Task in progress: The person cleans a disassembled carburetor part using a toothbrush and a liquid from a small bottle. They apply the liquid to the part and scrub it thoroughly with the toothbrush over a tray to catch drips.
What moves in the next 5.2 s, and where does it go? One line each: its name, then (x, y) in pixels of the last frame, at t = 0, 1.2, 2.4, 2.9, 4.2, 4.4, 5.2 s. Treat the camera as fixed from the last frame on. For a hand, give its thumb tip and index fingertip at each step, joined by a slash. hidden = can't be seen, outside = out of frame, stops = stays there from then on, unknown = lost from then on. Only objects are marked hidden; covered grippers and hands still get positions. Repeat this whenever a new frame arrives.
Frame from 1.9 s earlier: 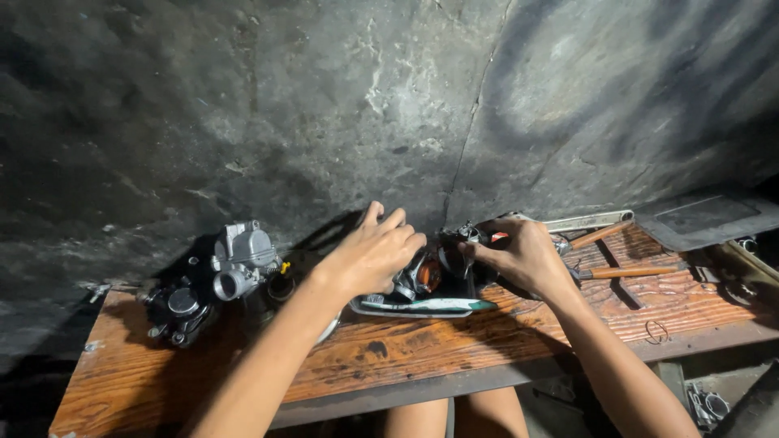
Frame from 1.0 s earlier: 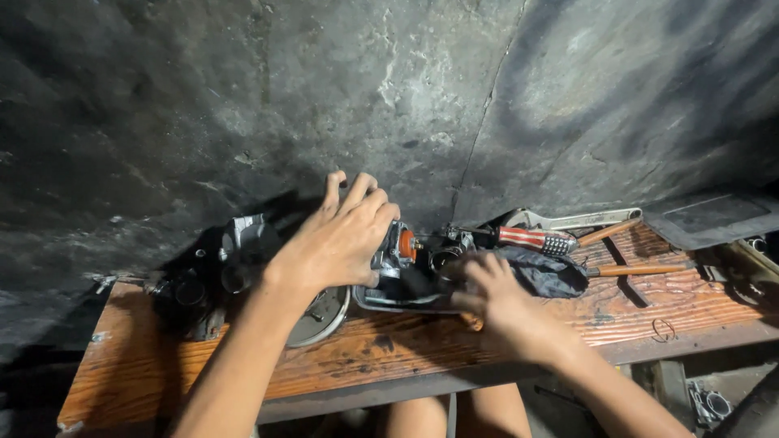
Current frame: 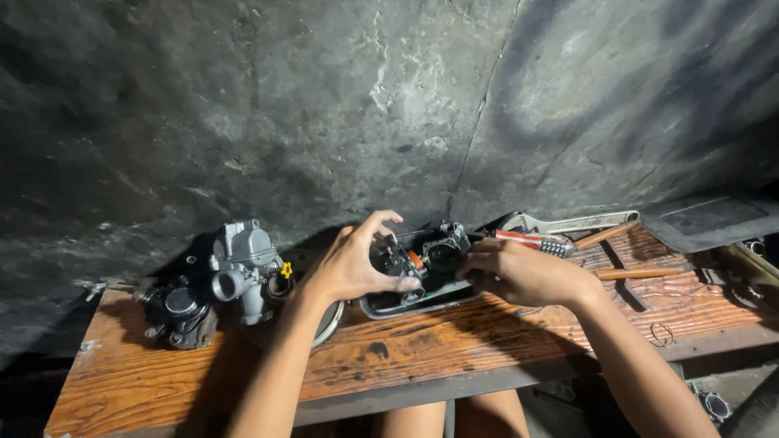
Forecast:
green and white toothbrush: (443, 290) (445, 285) (433, 268) (445, 255) (447, 258) (442, 267) (428, 273)
left hand: (411, 288)/(400, 223) (407, 261)/(400, 253) (390, 258)/(394, 251) (390, 261)/(391, 244) stops
right hand: (473, 281)/(469, 277) (480, 260)/(481, 264) (457, 259)/(459, 252) (473, 252)/(478, 239) (478, 252)/(478, 241) (472, 259)/(473, 249) (456, 266)/(454, 260)

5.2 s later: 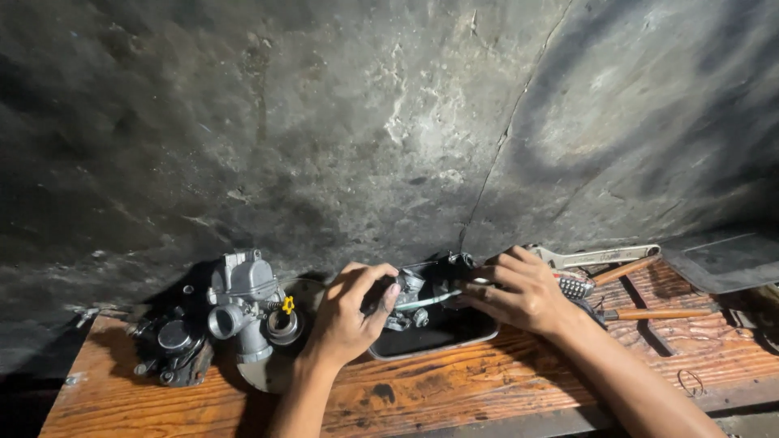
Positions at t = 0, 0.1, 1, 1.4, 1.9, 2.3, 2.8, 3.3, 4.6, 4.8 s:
green and white toothbrush: (436, 299) (443, 296) (443, 292) (444, 289) (448, 287) (443, 294) (443, 291) (444, 293) (445, 289) (442, 295)
right hand: (466, 294)/(464, 288) (476, 290)/(473, 280) (473, 283)/(468, 276) (472, 279)/(470, 273) (478, 280)/(474, 271) (474, 285)/(469, 277) stops

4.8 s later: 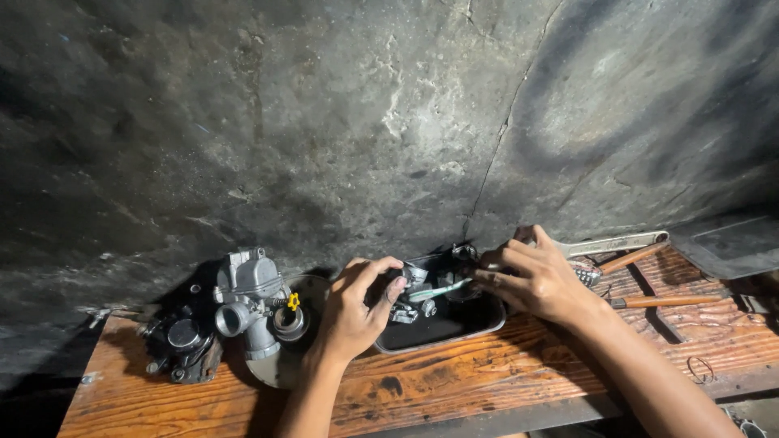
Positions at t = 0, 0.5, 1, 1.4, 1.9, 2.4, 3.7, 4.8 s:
green and white toothbrush: (446, 288) (446, 284) (460, 280) (459, 277) (464, 271) (464, 277) (464, 293) (461, 281)
carburetor body with orange float: (410, 293) (411, 293) (411, 295) (410, 299) (419, 304) (419, 303) (420, 293) (422, 303)
left hand: (403, 280)/(400, 263) (405, 281)/(401, 264) (402, 281)/(400, 265) (403, 285)/(405, 268) (412, 295)/(420, 278) (406, 286)/(416, 275) (423, 308)/(417, 264) (413, 315)/(423, 269)
right hand: (481, 280)/(474, 273) (478, 277)/(471, 263) (494, 274)/(489, 262) (495, 273)/(493, 262) (499, 268)/(504, 262) (496, 276)/(500, 268) (504, 281)/(517, 293) (495, 279)/(494, 268)

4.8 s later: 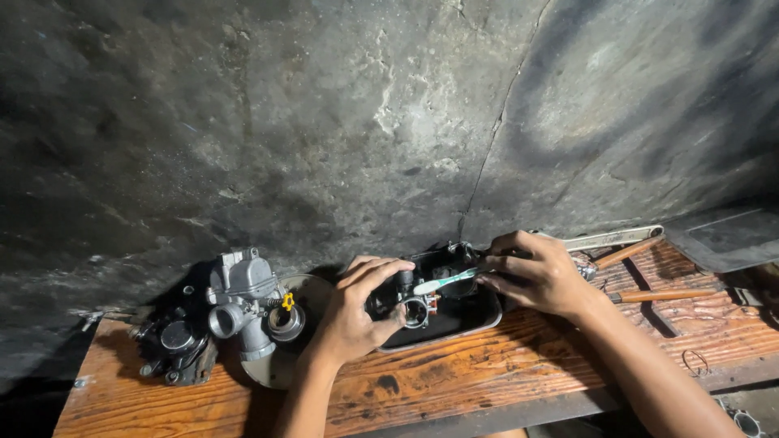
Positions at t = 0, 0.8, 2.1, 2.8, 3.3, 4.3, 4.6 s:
green and white toothbrush: (452, 279) (453, 283) (450, 273) (455, 293) (457, 298) (458, 301) (459, 305)
carburetor body with orange float: (413, 302) (408, 301) (408, 299) (402, 290) (408, 293) (406, 300) (406, 300)
left hand: (404, 314)/(412, 267) (394, 312)/(405, 264) (393, 308)/(402, 261) (388, 301)/(396, 259) (403, 330)/(419, 289) (412, 313)/(409, 280) (410, 316)/(407, 282)
right hand: (486, 276)/(485, 265) (487, 279)/(481, 273) (486, 270)/(484, 261) (484, 283)/(489, 276) (484, 287)/(486, 280) (486, 289)/(490, 267) (488, 293)/(490, 284)

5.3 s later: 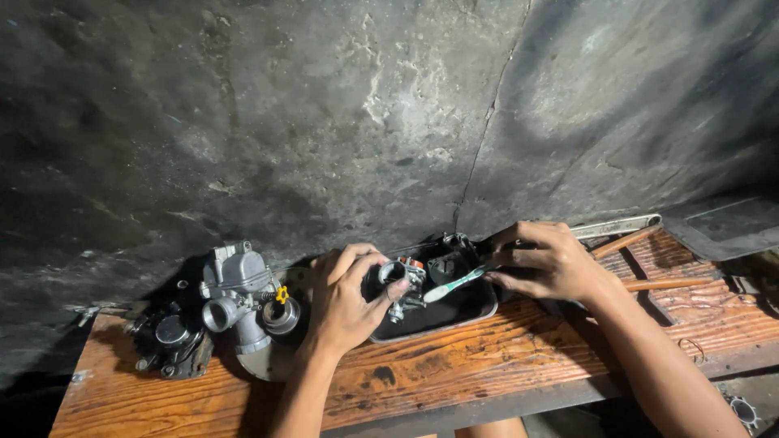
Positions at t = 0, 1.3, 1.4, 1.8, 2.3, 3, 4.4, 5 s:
green and white toothbrush: (459, 282) (442, 282) (443, 277) (441, 260) (430, 271) (443, 267) (441, 280) (449, 277)
carburetor body with orange float: (400, 285) (409, 292) (409, 291) (404, 281) (402, 284) (401, 284) (407, 281) (402, 269)
left hand: (408, 284)/(387, 267) (414, 279)/(392, 270) (409, 280)/(394, 265) (413, 314)/(397, 258) (413, 312)/(396, 259) (413, 312)/(398, 258) (411, 320)/(397, 271) (416, 306)/(385, 269)
right hand: (491, 273)/(498, 265) (478, 274)/(482, 270) (479, 270)/(485, 265) (482, 259)/(481, 252) (469, 267)/(464, 260) (481, 269)/(481, 257) (487, 279)/(484, 269) (500, 284)/(493, 255)

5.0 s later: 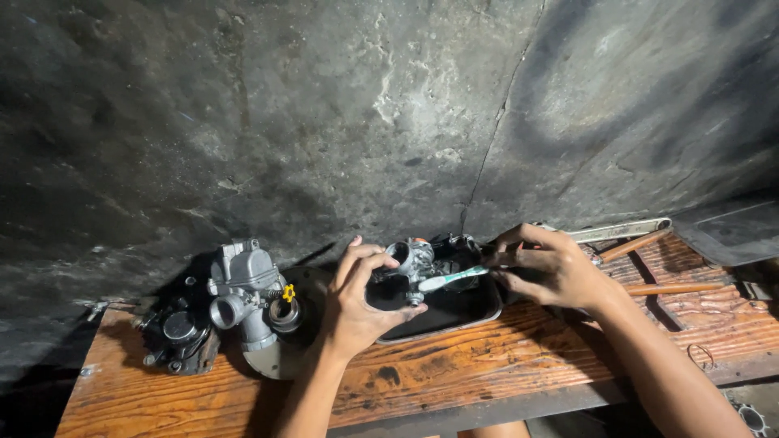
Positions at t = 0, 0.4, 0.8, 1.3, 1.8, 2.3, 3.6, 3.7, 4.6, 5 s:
green and white toothbrush: (456, 276) (464, 255) (443, 273) (447, 269) (424, 278) (414, 289) (471, 291) (462, 294) (444, 298) (443, 290)
carburetor body with orange float: (410, 268) (404, 259) (409, 262) (423, 275) (415, 287) (408, 290) (397, 290) stops
left hand: (423, 305)/(393, 268) (422, 296)/(387, 265) (426, 302)/(382, 267) (427, 314)/(398, 277) (396, 322)/(412, 258) (394, 325)/(397, 274) (392, 332)/(394, 261) stops
right hand: (508, 283)/(502, 254) (495, 261)/(498, 251) (453, 298)/(462, 262) (456, 297)/(450, 254) (450, 290)/(435, 257) (442, 293)/(433, 269) (505, 279)/(507, 270) (494, 288)/(492, 277) (487, 290)/(486, 283) (485, 285)/(483, 276)

